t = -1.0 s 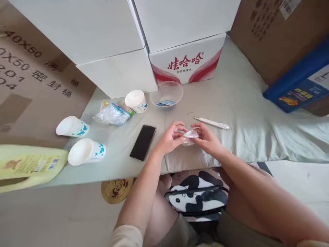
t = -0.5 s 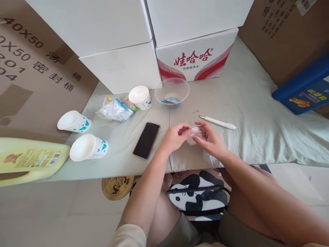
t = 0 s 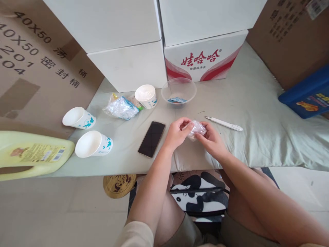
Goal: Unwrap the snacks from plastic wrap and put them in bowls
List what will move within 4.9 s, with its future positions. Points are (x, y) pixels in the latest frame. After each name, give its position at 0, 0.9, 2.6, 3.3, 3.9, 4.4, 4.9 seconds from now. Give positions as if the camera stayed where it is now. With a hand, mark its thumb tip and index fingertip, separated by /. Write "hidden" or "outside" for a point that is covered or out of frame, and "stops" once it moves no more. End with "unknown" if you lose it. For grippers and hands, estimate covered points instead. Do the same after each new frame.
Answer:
small folded wad of clear plastic wrap: (196, 129) (144, 92) hidden hidden hidden hidden hidden
white utility knife: (225, 123) (225, 123) (225, 123) (224, 122) (216, 119) (202, 131) (201, 128)
stack of blue snack packets: (122, 108) (122, 108) (180, 121) (197, 122) (185, 120) (185, 118) (193, 122)
sheet of clear plastic wrap: (119, 108) (119, 108) (179, 123) (197, 126) (186, 123) (186, 121) (192, 125)
left hand: (197, 124)/(192, 124) (163, 125)/(165, 128) (162, 128)/(165, 131) (195, 123)/(190, 118) (185, 120)/(178, 116) (184, 120)/(174, 118) (195, 124)/(191, 118)
right hand: (193, 132)/(196, 127) (152, 98)/(147, 96) (180, 129)/(185, 125) (214, 126)/(211, 121) (218, 123)/(212, 119) (198, 129)/(197, 127) (198, 131)/(195, 127)

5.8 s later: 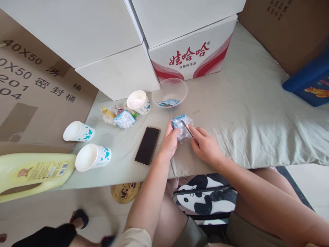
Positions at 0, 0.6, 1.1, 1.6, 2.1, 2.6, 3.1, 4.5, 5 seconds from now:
white utility knife: (190, 131) (189, 133) (190, 135) (190, 138) (189, 140) (211, 117) (213, 121) stops
stack of blue snack packets: (181, 126) (179, 127) (177, 126) (173, 126) (170, 125) (169, 127) (180, 132) (184, 131) (180, 130)
sheet of clear plastic wrap: (182, 129) (180, 130) (178, 129) (175, 129) (172, 127) (171, 128) (183, 133) (186, 133) (182, 124)
left hand: (183, 129)/(179, 122) (180, 129)/(177, 121) (177, 128)/(173, 121) (173, 128)/(169, 122) (169, 127)/(166, 121) (165, 127)/(163, 122) (176, 136)/(177, 126) (184, 127)/(184, 124) (182, 128)/(178, 123)
right hand: (193, 138)/(187, 126) (192, 139)/(185, 127) (192, 141)/(185, 129) (192, 142)/(183, 131) (191, 144)/(181, 133) (210, 126)/(203, 114) (200, 133)/(195, 123) (194, 140)/(190, 131) (194, 140)/(188, 138)

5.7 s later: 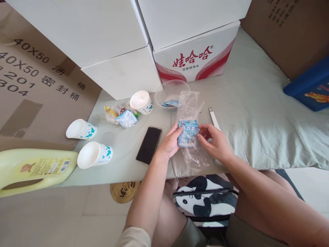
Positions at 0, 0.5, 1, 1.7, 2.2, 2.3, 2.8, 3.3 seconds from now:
stack of blue snack packets: (188, 132) (188, 133) (191, 136) (193, 137) (202, 141) (202, 141) (205, 142) (199, 146)
sheet of clear plastic wrap: (191, 130) (192, 130) (194, 134) (195, 134) (199, 136) (200, 137) (189, 134) (168, 137)
left hand: (185, 127)/(186, 122) (184, 126)/(186, 122) (183, 127)/(185, 126) (186, 127)/(183, 138) (189, 131)/(187, 140) (195, 134)/(193, 142) (176, 127)/(170, 137) (144, 123)/(145, 135)
right hand: (197, 135)/(197, 130) (198, 134)/(194, 125) (196, 131)/(194, 133) (199, 128)/(193, 134) (203, 126)/(196, 138) (202, 127)/(195, 138) (213, 122)/(194, 129) (207, 130)/(191, 131)

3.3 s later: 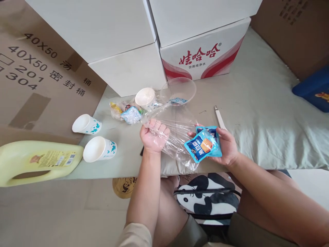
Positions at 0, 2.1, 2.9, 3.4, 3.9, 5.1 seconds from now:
stack of blue snack packets: (204, 144) (181, 95) stops
sheet of clear plastic wrap: (174, 134) (124, 127) (185, 151) (200, 127) (197, 134) (191, 142)
left hand: (151, 119)/(151, 131) (119, 124)/(123, 135) (175, 149)/(173, 155) (170, 115)/(177, 119) (171, 115)/(171, 119) (166, 126)/(164, 120)
right hand: (213, 127)/(197, 129) (175, 87)/(174, 85) (193, 135)/(189, 120) (212, 124)/(217, 126) (228, 119)/(235, 124) (220, 128)/(215, 120)

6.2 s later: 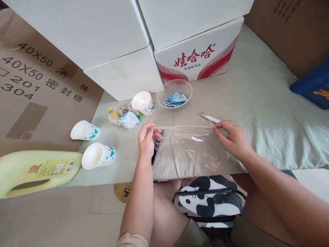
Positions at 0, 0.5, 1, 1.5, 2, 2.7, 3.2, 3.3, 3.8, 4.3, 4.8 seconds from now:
sheet of clear plastic wrap: (188, 148) (188, 146) (187, 146) (190, 146) (192, 142) (192, 150) (196, 150) (197, 148) (204, 151) (193, 149) (190, 158)
left hand: (155, 126)/(153, 126) (154, 127)/(154, 129) (158, 127)/(155, 125) (156, 126)/(155, 128) (154, 123)/(150, 128) (158, 128)/(152, 125) (147, 124)/(141, 125) (142, 125)/(136, 127) (197, 141)/(198, 130) (180, 134)/(186, 128) (185, 138)/(193, 132)
right hand: (215, 129)/(214, 132) (215, 130)/(213, 132) (216, 129)/(215, 131) (220, 126)/(219, 128) (220, 123)/(220, 118) (217, 131)/(216, 129) (223, 140)/(224, 136) (223, 140)/(226, 136) (215, 149)/(218, 144) (212, 126)/(213, 123) (195, 150)/(192, 132)

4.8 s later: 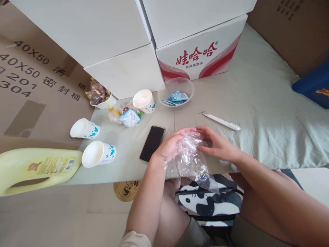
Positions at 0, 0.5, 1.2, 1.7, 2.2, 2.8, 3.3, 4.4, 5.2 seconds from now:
sheet of clear plastic wrap: (191, 156) (195, 149) (195, 153) (195, 140) (193, 137) (189, 140) (195, 146) (193, 140) (199, 134)
left hand: (187, 137)/(195, 130) (188, 138)/(195, 132) (193, 150)/(193, 132) (189, 136)/(183, 124) (185, 135)/(180, 122) (179, 127)/(179, 123) (192, 141)/(191, 134) (188, 135)/(184, 132) (188, 137)/(183, 133)
right hand: (197, 148)/(193, 130) (207, 132)/(199, 132) (201, 140)/(204, 141) (204, 130)/(209, 135) (202, 132)/(208, 134) (203, 136)/(201, 136) (209, 141)/(205, 143) (205, 134)/(203, 138) (212, 128)/(215, 122)

